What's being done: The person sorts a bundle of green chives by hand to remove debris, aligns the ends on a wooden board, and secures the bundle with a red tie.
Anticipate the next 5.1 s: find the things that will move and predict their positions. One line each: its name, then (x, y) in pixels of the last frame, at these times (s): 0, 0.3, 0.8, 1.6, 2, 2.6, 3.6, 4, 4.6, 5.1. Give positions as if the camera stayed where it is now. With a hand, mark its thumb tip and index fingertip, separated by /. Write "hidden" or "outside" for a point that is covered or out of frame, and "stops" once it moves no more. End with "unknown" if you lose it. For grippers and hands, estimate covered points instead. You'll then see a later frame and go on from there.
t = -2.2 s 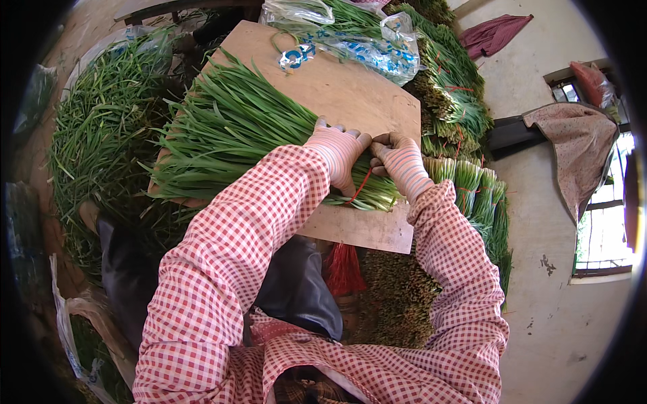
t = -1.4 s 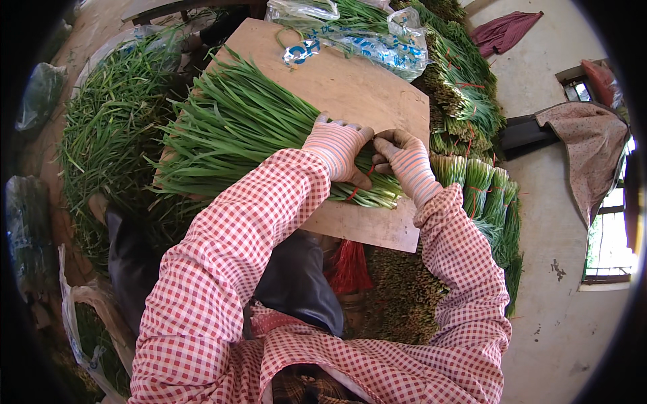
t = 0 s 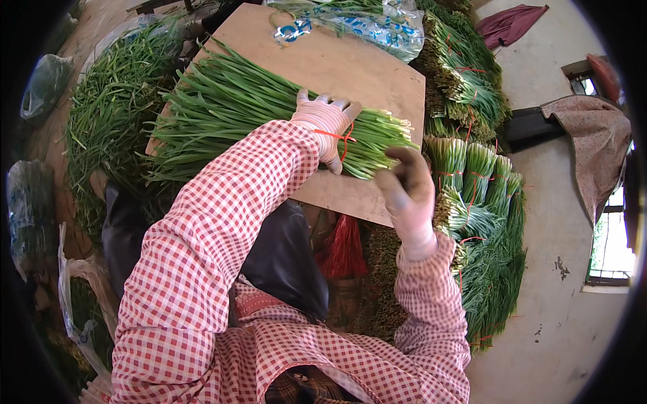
bundle of green chives: (278, 119) (269, 117) (272, 118) (274, 120) (281, 125) (293, 120) (442, 29) (245, 19) (243, 117) (268, 99)
red tie: (348, 139) (342, 140) (341, 150) (340, 164) (360, 157) (358, 155) (320, 116) (307, 116) (309, 131) (304, 98)
left hand: (334, 171)/(354, 109) (336, 164)/(354, 108) (338, 153)/(353, 108) (329, 165)/(355, 107) (325, 179)/(351, 131) (317, 170)/(342, 116) (317, 75)/(354, 84) (318, 129)/(327, 118) (287, 173)/(308, 103) (291, 125)/(310, 84)
right hand: (375, 171)/(378, 155) (346, 149)/(340, 145) (326, 153)/(323, 132) (325, 205)/(321, 204) (405, 119)/(397, 121) (348, 175)/(351, 142) (321, 148)/(342, 97) (309, 141)/(324, 88) (325, 165)/(344, 100) (360, 143)/(361, 135)

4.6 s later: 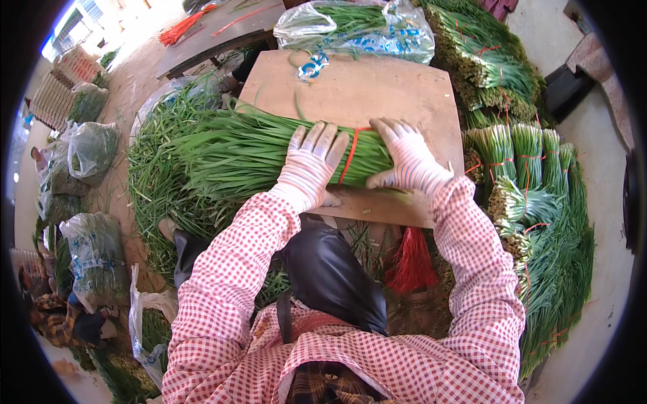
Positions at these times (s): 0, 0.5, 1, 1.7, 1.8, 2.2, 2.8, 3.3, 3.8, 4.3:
bundle of green chives: (288, 154) (308, 134) (313, 128) (318, 131) (321, 131) (323, 130) (326, 128) (333, 125) stops
red tie: (350, 155) (339, 124) (339, 115) (346, 116) (349, 116) (351, 117) (352, 122) (353, 117) stops
left hand: (339, 195)/(341, 130) (333, 152)/(342, 112) (338, 155)/(343, 97) (332, 155)/(335, 99) (334, 155)/(337, 98) (334, 155)/(335, 103) (329, 161)/(331, 97) (353, 146)/(352, 90) stops
right hand: (372, 182)/(374, 118) (396, 154)/(396, 147) (340, 149)/(349, 138) (363, 143)/(369, 140) (365, 146)/(372, 142) (352, 140)/(368, 137) (393, 163)/(400, 156) (420, 145)/(428, 140) (363, 164)/(362, 160) (389, 131)/(387, 123)

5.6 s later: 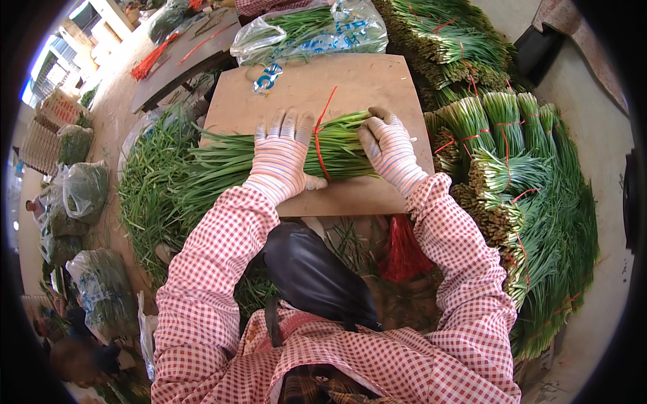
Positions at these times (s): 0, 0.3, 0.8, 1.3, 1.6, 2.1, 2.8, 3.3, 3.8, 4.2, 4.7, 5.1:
bundle of green chives: (283, 160) (286, 168) (279, 172) (278, 172) (272, 173) (269, 177) (269, 177) (273, 174) (273, 179) (280, 186) (277, 184) (282, 189)
red tie: (317, 146) (321, 149) (324, 148) (324, 149) (323, 149) (323, 149) (323, 149) (323, 149) (332, 174) (336, 169) (329, 191) (340, 197)
single chive leaf: hidden hidden hidden hidden hidden hidden (540, 16) (248, 95) stops
left hand: (318, 187)/(303, 124) (327, 187)/(298, 135) (329, 186)/(302, 135) (328, 183)/(302, 133) (329, 183)/(305, 134) (295, 202)/(252, 156) (294, 202)/(264, 157) (291, 211)/(263, 164) (324, 204)/(311, 143) (337, 200)/(312, 147) (332, 189)/(325, 133) (332, 187)/(329, 144)
right hand: (358, 134)/(363, 121) (355, 117)/(358, 113) (359, 150)/(368, 139) (416, 121)/(420, 112) (360, 136)/(362, 125) (351, 138)/(361, 131) (559, 30)/(563, 20) (316, 68)/(331, 63) (343, 164)/(346, 140) (356, 151)/(343, 128) (351, 177)/(345, 185) (334, 213)/(340, 214)

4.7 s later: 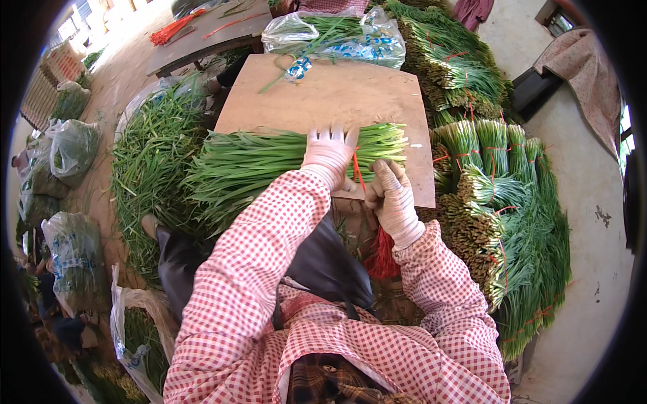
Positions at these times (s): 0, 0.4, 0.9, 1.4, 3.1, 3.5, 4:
bundle of green chives: (298, 162) (300, 167) (295, 168) (315, 162) hidden hidden hidden
left hand: (347, 176)/(352, 124) (346, 174)/(354, 134) (351, 174)/(348, 136) (343, 182)/(341, 137) (365, 201)/(394, 169) (368, 200)/(399, 168) (379, 207)/(392, 170)
right hand: (377, 161)/(368, 169) (352, 193)/(354, 197) (360, 132)/(359, 148) (334, 229)/(332, 219) (389, 282)/(393, 281) (387, 276)/(393, 274) (385, 309)/(389, 304)

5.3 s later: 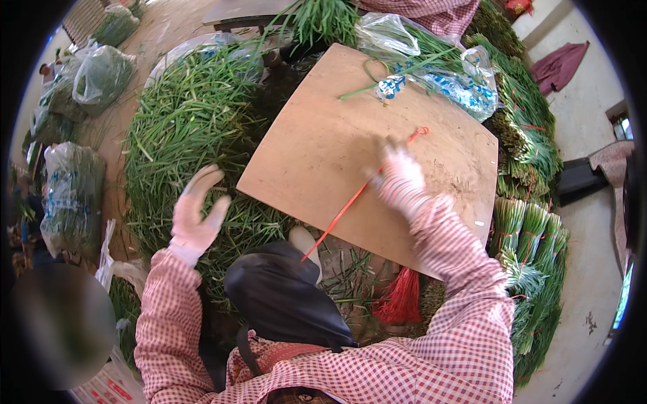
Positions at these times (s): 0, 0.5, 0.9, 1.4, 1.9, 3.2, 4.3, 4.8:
red tie: (359, 193) (403, 144) stops
clear plastic bag of chives: (121, 288) (121, 288) (121, 288) (142, 330) (133, 341) (133, 373) (135, 332) (138, 324)
loose bunch of green chives: hidden hidden hidden hidden hidden (141, 339) (136, 340) (131, 372)
left hand: (222, 201)/(218, 173) (195, 377)/(184, 372) (203, 375)/(196, 370) (145, 341)/(141, 336) (125, 381)/(129, 389) (135, 399)/(131, 403) (150, 386)/(142, 375) (133, 387)/(130, 377)
right hand: (371, 173)/(384, 137) (241, 174)/(211, 136) (159, 292)/(156, 283) (121, 301)/(124, 298) (120, 336)/(114, 330) (135, 339)/(126, 334) (113, 363)/(107, 363) (136, 369)/(118, 372)

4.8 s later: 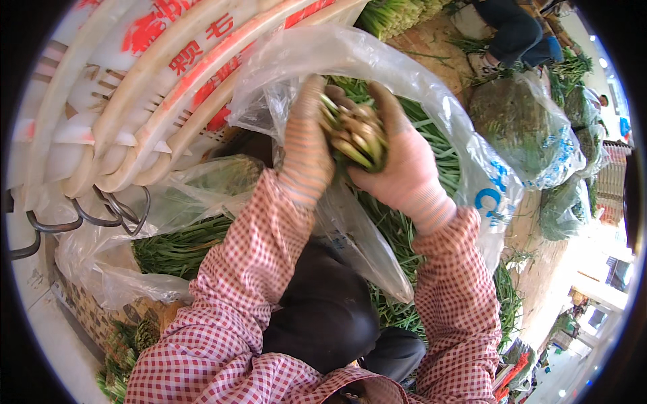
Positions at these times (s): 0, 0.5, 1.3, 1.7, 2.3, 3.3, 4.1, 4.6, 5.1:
loose bunch of green chives: (356, 136) (486, 223) (461, 254) (480, 305) outside outside outside outside outside
left hand: (315, 80)/(338, 91) (468, 270)/(498, 179) (398, 239)/(438, 181) (372, 206)/(405, 152) (430, 345)/(436, 327) outside outside outside/(394, 403) outside
right hand: (355, 169)/(375, 86) (472, 232)/(515, 193) (492, 286)/(505, 278) (507, 369)/(514, 359) outside outside outside unknown

